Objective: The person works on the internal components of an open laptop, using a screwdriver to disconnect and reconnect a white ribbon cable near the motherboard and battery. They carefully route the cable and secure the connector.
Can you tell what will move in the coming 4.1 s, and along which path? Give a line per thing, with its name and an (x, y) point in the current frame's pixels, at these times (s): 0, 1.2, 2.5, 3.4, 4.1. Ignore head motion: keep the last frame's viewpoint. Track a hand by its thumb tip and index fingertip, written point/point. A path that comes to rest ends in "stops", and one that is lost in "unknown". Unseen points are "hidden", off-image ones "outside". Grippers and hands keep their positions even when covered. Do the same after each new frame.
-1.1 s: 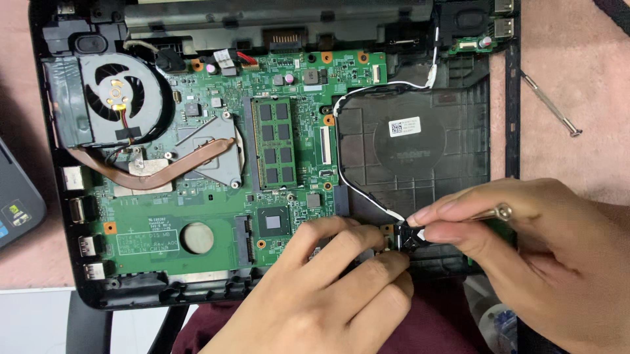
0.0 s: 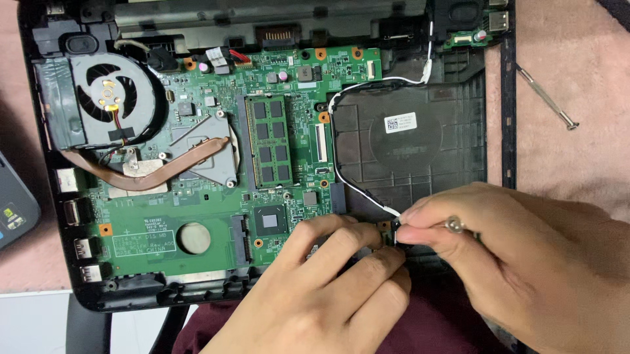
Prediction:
small silver precision screwdriver: (443, 226) (408, 290) (431, 279) (478, 259) (443, 277)
thin white cable: (337, 172) (328, 178) (332, 173) (324, 180) (327, 155)
left hand: (393, 270)/(393, 276) (370, 278)/(363, 276) (348, 256)/(342, 255) (407, 301)/(371, 275) (381, 252)/(359, 260)
right hand: (430, 221)/(411, 210) (416, 266)/(397, 265) (407, 248)/(402, 248) (455, 239)/(429, 214) (429, 266)/(406, 252)

